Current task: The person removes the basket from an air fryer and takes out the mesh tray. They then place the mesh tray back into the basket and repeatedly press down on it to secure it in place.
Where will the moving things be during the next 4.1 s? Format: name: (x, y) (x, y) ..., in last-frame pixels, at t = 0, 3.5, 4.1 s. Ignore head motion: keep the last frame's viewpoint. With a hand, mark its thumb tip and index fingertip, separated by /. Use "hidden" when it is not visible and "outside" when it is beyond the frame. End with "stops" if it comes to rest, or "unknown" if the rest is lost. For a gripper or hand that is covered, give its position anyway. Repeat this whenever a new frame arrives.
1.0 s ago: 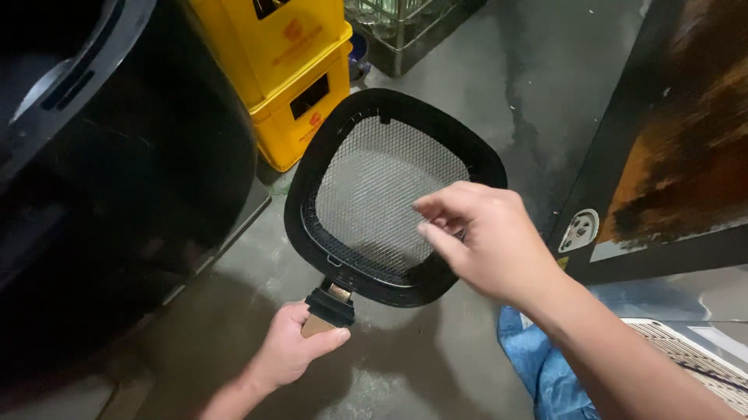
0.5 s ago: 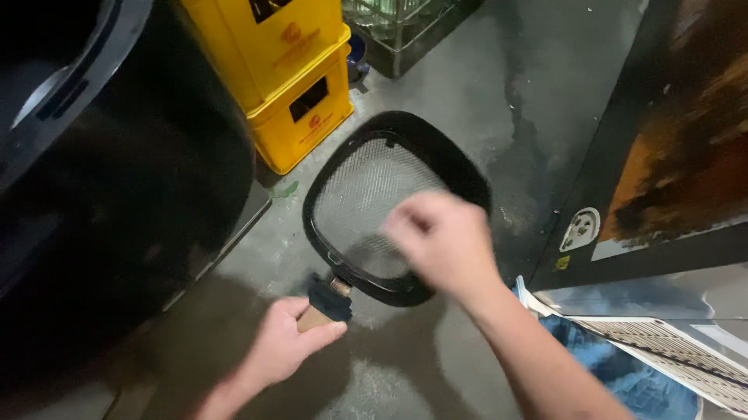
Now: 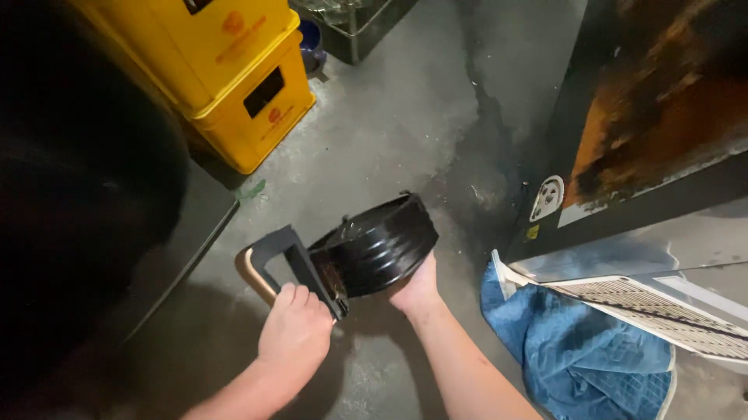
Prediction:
black air fryer basket with handle: (368, 247) (403, 293) (390, 285)
wire mesh tray: hidden (577, 152) (433, 206)
left hand: (320, 320)/(315, 318) (300, 392)/(274, 388) (303, 370)/(286, 368)
right hand: (425, 242)/(399, 241) (668, 126)/(656, 121) (515, 161)/(521, 139)

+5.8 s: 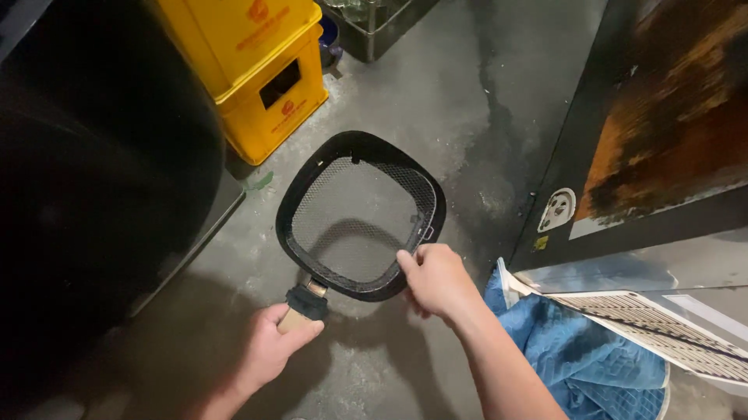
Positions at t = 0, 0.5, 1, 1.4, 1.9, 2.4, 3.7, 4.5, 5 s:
black air fryer basket with handle: (360, 217) (364, 209) (367, 215) (370, 225) (357, 271) (350, 265) (360, 279) (360, 286) (382, 270)
wire mesh tray: (363, 224) (362, 214) (365, 216) (363, 222) (354, 275) (351, 271) (358, 284) (364, 294) (378, 276)
left hand: (319, 326)/(291, 337) (320, 329)/(296, 336) (322, 335)/(308, 340) (332, 343)/(301, 352) (360, 371)/(349, 384) (392, 310)/(395, 245) (406, 315)/(403, 253) (403, 274)/(396, 256) (264, 243)/(268, 251)
right hand: (401, 253)/(413, 282) (430, 242)/(441, 229) (436, 246)/(454, 256) (428, 247)/(446, 266) (405, 298)/(405, 304) (343, 352)/(345, 370) (361, 357)/(369, 387) (369, 364)/(377, 389) (417, 346)/(431, 374)

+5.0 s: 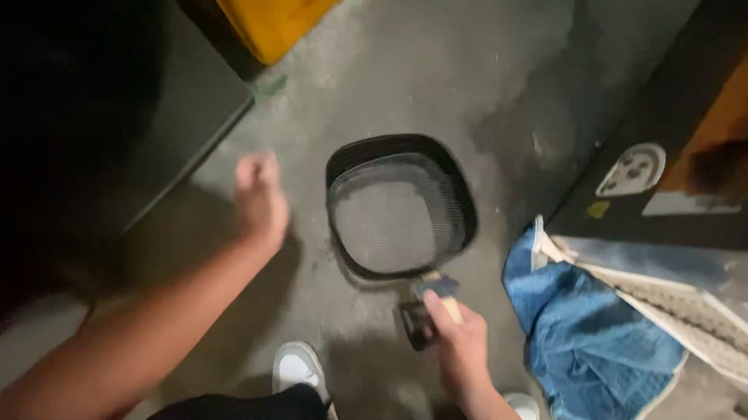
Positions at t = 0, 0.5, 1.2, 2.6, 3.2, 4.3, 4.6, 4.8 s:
black air fryer basket with handle: (401, 208) (358, 247) (346, 257) (403, 219) (417, 229) (413, 224) (412, 226) (414, 233)
wire mesh tray: (395, 215) (356, 239) (353, 246) (394, 184) (353, 183) (507, 192) (551, 189) (530, 243)
left hand: (266, 160)/(272, 168) (376, 215)/(411, 202) (340, 188)/(436, 228) (386, 210)/(384, 212) (303, 194)/(314, 180) (358, 251)/(348, 256) (344, 237)/(334, 244) (343, 232)/(333, 238)
right hand: (428, 295)/(439, 326) (430, 370)/(420, 343) (404, 389)/(428, 392) (429, 314)/(465, 343) (429, 309)/(452, 334) (561, 242)/(549, 248) (644, 234)/(649, 207) (599, 234)/(587, 244)

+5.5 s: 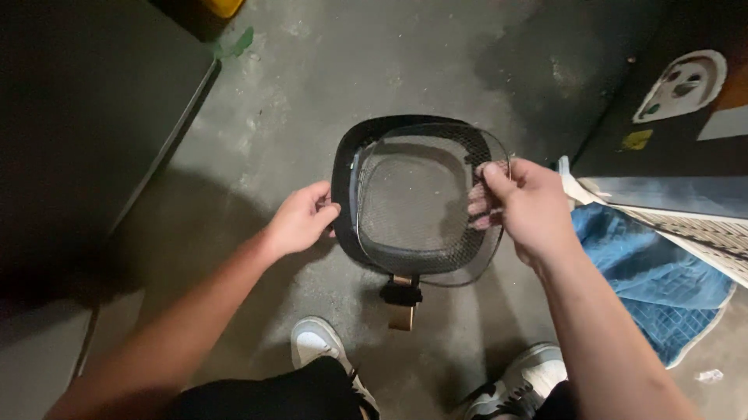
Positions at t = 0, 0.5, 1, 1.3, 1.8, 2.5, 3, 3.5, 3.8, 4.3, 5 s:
black air fryer basket with handle: (411, 196) (413, 187) (407, 176) (410, 174) (411, 172) (411, 177) (418, 173) (393, 181) (387, 180) (377, 178) (377, 178)
wire mesh tray: (432, 203) (415, 195) (402, 175) (401, 183) (404, 176) (402, 178) (408, 179) (468, 113) (459, 190) (399, 175) (395, 185)
left hand: (336, 210)/(335, 212) (340, 205)/(338, 208) (338, 199)/(337, 202) (336, 198)/(337, 199) (341, 195)/(332, 199) (341, 202)/(339, 206) (350, 200)/(346, 206) (323, 173)/(317, 177) (318, 159)/(307, 168) (352, 168)/(351, 160) (371, 226)/(362, 233)
right hand: (485, 168)/(478, 177) (443, 153)/(444, 166) (419, 134)/(425, 152) (428, 126)/(425, 135) (439, 130)/(443, 144) (420, 133)/(424, 137) (423, 171)/(424, 168) (581, 88)/(533, 70) (477, 120)/(450, 155) (433, 141)/(421, 145) (411, 132)/(400, 135)

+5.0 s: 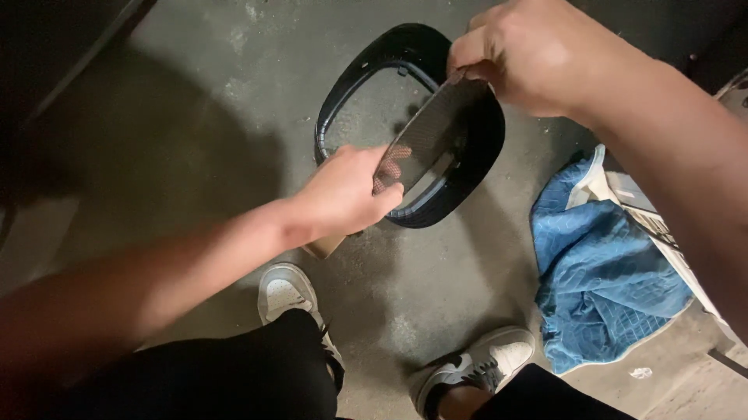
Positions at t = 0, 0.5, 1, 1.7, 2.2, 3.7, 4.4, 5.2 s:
black air fryer basket with handle: (409, 126) (409, 126) (409, 126) (412, 134) (417, 138) (502, 112) (488, 138) (449, 168)
wire mesh tray: (435, 142) (413, 125) (409, 123) (410, 121) (400, 109) outside (363, 10) (497, 156)
left hand: (397, 185)/(384, 192) (384, 157)/(404, 150) (362, 113)/(374, 120) (356, 105)/(352, 87) (356, 92)/(358, 96) outside outside (427, 84)/(425, 90)
right hand: (469, 81)/(455, 81) (443, 51)/(428, 36) (438, 43)/outside (500, 153)/(489, 158) (439, 204)/(446, 187) (589, 212)/(608, 181) (599, 229)/(587, 174) (563, 238)/(552, 177)

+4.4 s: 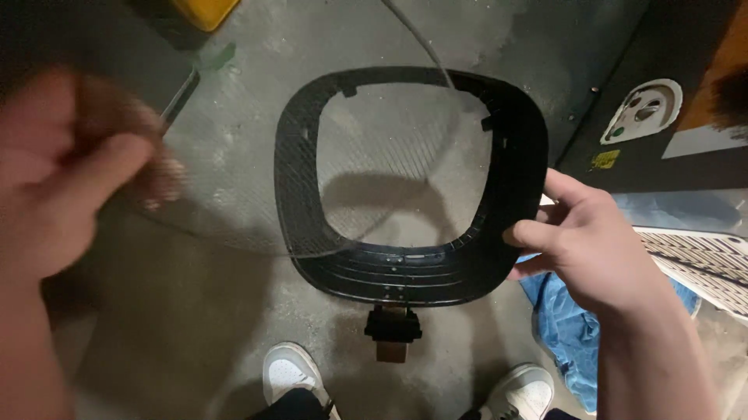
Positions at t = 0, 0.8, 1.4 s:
black air fryer basket with handle: (410, 187) (389, 217) (394, 231)
wire mesh tray: (280, 123) (395, 199) (389, 222)
left hand: (143, 138)/(146, 115) (327, 161)/(328, 165) (330, 180)/(336, 183)
right hand: (511, 239)/(491, 197) (490, 253)/(470, 205) (492, 256)/(467, 210)

